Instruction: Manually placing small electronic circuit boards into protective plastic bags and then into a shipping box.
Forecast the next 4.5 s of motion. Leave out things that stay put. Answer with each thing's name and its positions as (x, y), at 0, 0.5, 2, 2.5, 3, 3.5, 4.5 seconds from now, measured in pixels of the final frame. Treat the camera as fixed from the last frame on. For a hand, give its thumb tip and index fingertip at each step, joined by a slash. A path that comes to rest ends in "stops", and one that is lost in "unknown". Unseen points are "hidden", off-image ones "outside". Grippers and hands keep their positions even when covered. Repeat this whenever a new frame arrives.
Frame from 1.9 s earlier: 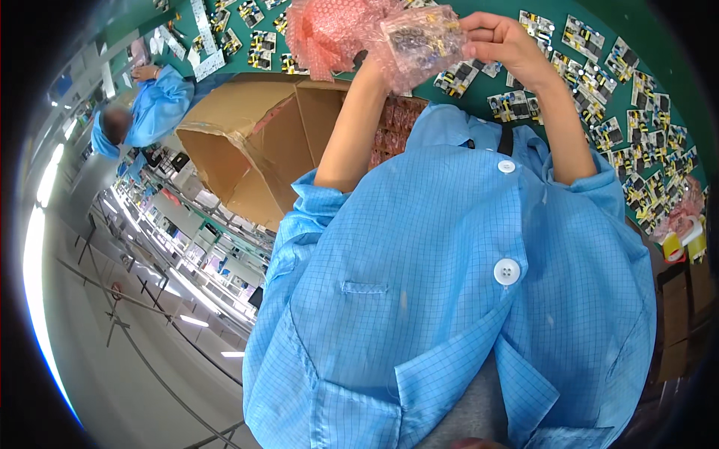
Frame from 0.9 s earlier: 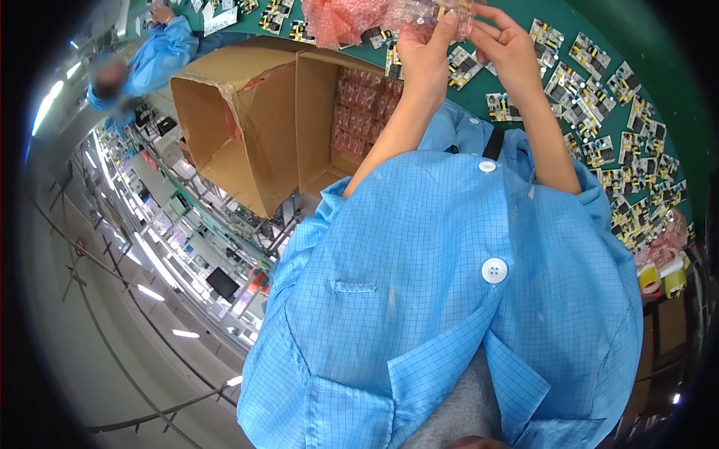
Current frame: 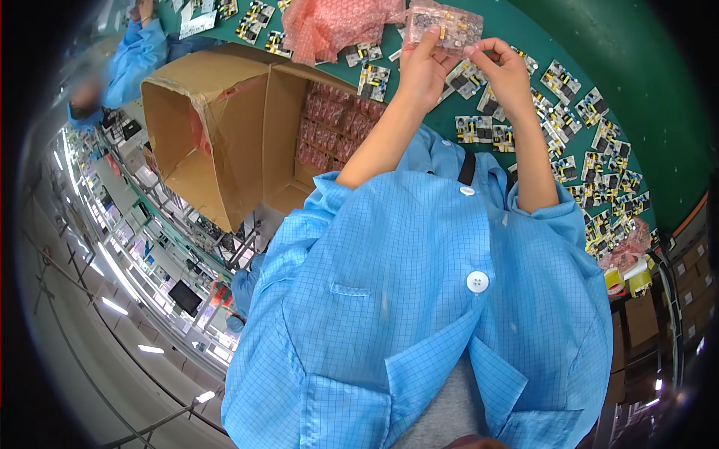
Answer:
circuit board in pink bubble bag: (445, 28) (465, 7) (457, 4) stops
pink bubble bag: hidden hidden outside outside outside outside (567, 17)
small circuit board: hidden outside (579, 26) (588, 50) (581, 60) (587, 31) (594, 41)
left hand: (434, 29)/(442, 21) (445, 21)/(456, 27) (523, 7)/outside (563, 6)/(562, 3) (558, 7)/(556, 5) (560, 11)/(560, 13) (571, 21)/(573, 18)
right hand: (465, 49)/(470, 50) (488, 26)/(491, 31) (586, 18)/(591, 31) (603, 55)/(598, 51) (593, 77)/(593, 65) (586, 48)/(592, 42) (600, 55)/(600, 49)

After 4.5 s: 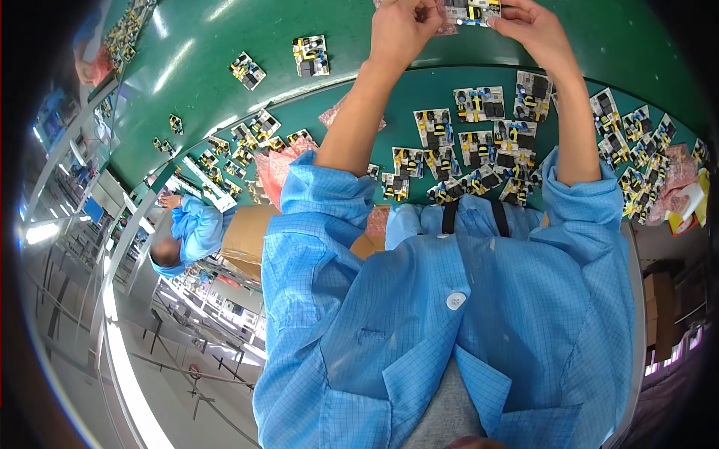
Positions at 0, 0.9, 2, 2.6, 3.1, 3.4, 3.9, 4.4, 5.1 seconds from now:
pink bubble bag: (425, 13) (425, 24) (440, 59) (377, 119) (352, 127) stops
small circuit board: (472, 9) (464, 23) (450, 57) (381, 120) (352, 127) stops
pink bubble bag: hidden hidden hidden hidden (290, 176) (293, 171) (338, 67) (353, 24) (377, 19)
small circuit board: hidden hidden hidden hidden (355, 50) (342, 49) (432, 8) (504, 4) (492, 5)
left hand: (433, 12)/(430, 7) (431, 23)/(427, 11) (449, 54)/(448, 42) (371, 119)/(357, 102) (325, 158)/(301, 153) (314, 165)/(300, 164) (320, 48)/(318, 38) (416, 56)/(423, 54) (392, 27)/(380, 8)
right hand: (492, 20)/(489, 4) (483, 24)/(483, 11) (464, 53)/(469, 36) (409, 109)/(398, 94) (375, 66)/(379, 45) (355, 76)/(340, 19) (448, 19)/outside (524, 24)/(522, 7) (517, 28)/(517, 7)

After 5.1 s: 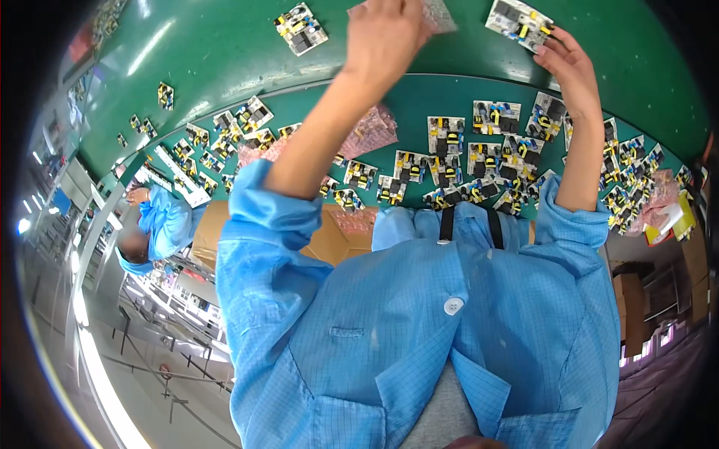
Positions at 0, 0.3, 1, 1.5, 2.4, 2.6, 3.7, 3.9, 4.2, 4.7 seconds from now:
pink bubble bag: (413, 15) (407, 19) (422, 21) (430, 27) (449, 33) (451, 35) hidden hidden hidden (403, 178)
small circuit board: (520, 22) (476, 11) (459, 10) (460, 20) (474, 26) (468, 31) (470, 46) (462, 89) (451, 108) (434, 137)
left hand: (427, 26)/(422, 4) (427, 20)/(416, 14) (431, 25)/(427, 19) (431, 27)/(430, 17) (436, 14)/(439, 7) (438, 13)/(440, 7) (448, 39)/(453, 32) (441, 61)/(448, 52) (418, 102)/(419, 93) (397, 175)/(405, 171)
right hand: (542, 50)/(544, 30) (510, 31)/(511, 4) (484, 17)/outside (481, 25)/(478, 8) (489, 28)/(492, 19) (484, 32)/(486, 22) (479, 47)/(476, 31) (500, 79)/(480, 57) (457, 90)/(460, 63) (451, 143)/(452, 117)

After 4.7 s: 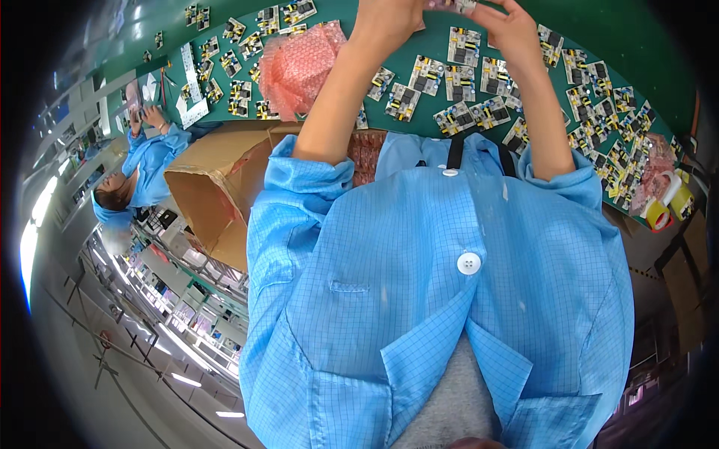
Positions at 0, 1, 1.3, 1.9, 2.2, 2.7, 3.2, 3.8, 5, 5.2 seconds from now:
pink bubble bag: (433, 6) outside outside outside outside outside outside outside outside outside
small circuit board: (456, 6) (541, 29) (560, 19) (545, 1) (540, 2) (540, 5) (533, 7) outside outside outside
right hand: (470, 5)/outside (555, 51)/(560, 41) (574, 40)/(577, 35) (560, 15)/(563, 8) (558, 16)/(559, 7) (559, 17)/(557, 10) (548, 18)/(548, 9) (559, 3)/outside outside outside

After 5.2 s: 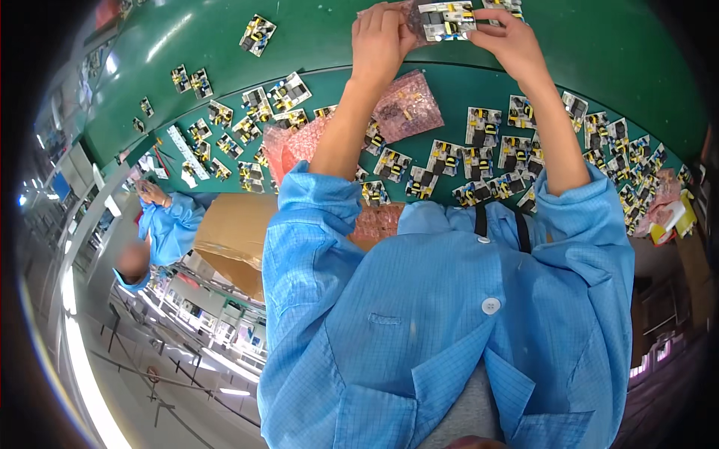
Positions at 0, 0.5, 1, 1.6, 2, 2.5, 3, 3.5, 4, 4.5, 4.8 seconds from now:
pink bubble bag: (409, 21) (413, 30) (409, 35) (409, 47) (401, 62) (404, 132) (432, 130) (407, 104) (420, 107) stops
small circuit board: (447, 20) (441, 27) (427, 34) (418, 48) (412, 83) (403, 133) (429, 132) (408, 107) (417, 110) stops
pink bubble bag: hidden hidden hidden hidden hidden hidden hidden (311, 165) (315, 157) (316, 96) (408, 19)
small circuit board: (503, 7) (503, 7) (503, 7) (503, 7) (503, 7) (503, 7) (503, 7) (503, 7) (542, 25) (531, 41) (515, 36)
left hand: (408, 26)/(402, 19) (422, 33)/(417, 21) (411, 40)/(410, 30) (415, 45)/(415, 35) (410, 62)/(411, 44) (422, 108)/(435, 95) (456, 153)/(465, 141) (414, 127)/(391, 92) (353, 166)/(330, 147) (299, 100)/(308, 94) (356, 17)/(360, 17)
right hand: (471, 32)/(475, 14) (461, 35)/(465, 17) (442, 36)/(445, 27) (432, 44)/(433, 36) (424, 54)/(424, 41) (443, 142)/(424, 112) (452, 136)/(448, 112) (434, 102)/(434, 83) (524, 20)/(561, 0) (533, 19)/(539, 21) (538, 36)/(536, 27)

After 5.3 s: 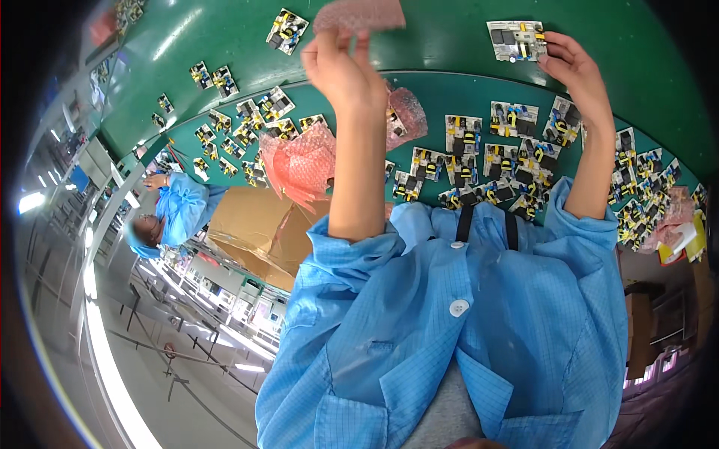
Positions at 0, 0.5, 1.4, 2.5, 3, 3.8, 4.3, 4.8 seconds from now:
pink bubble bag: (359, 15) (451, 22) (469, 30) (493, 47) (500, 74) (393, 158) (381, 129) (381, 122)
small circuit board: (517, 40) (529, 33) (511, 32) (506, 41) (503, 62) (404, 136) (393, 110) (397, 107)
left hand: (323, 30)/(327, 28) (469, 12)/(466, 6) (478, 25)/(474, 17) (493, 33)/(491, 21) (495, 45)/(491, 34) (388, 146)/(357, 117) (382, 114)/(341, 90) (391, 121)/(358, 82)
right hand: (543, 57)/(540, 35) (557, 58)/(556, 40) (541, 51)/(540, 31) (515, 44)/(514, 29) (515, 55)/(512, 33) (442, 135)/(425, 120) (393, 105)/(393, 89) (382, 108)/(391, 94)

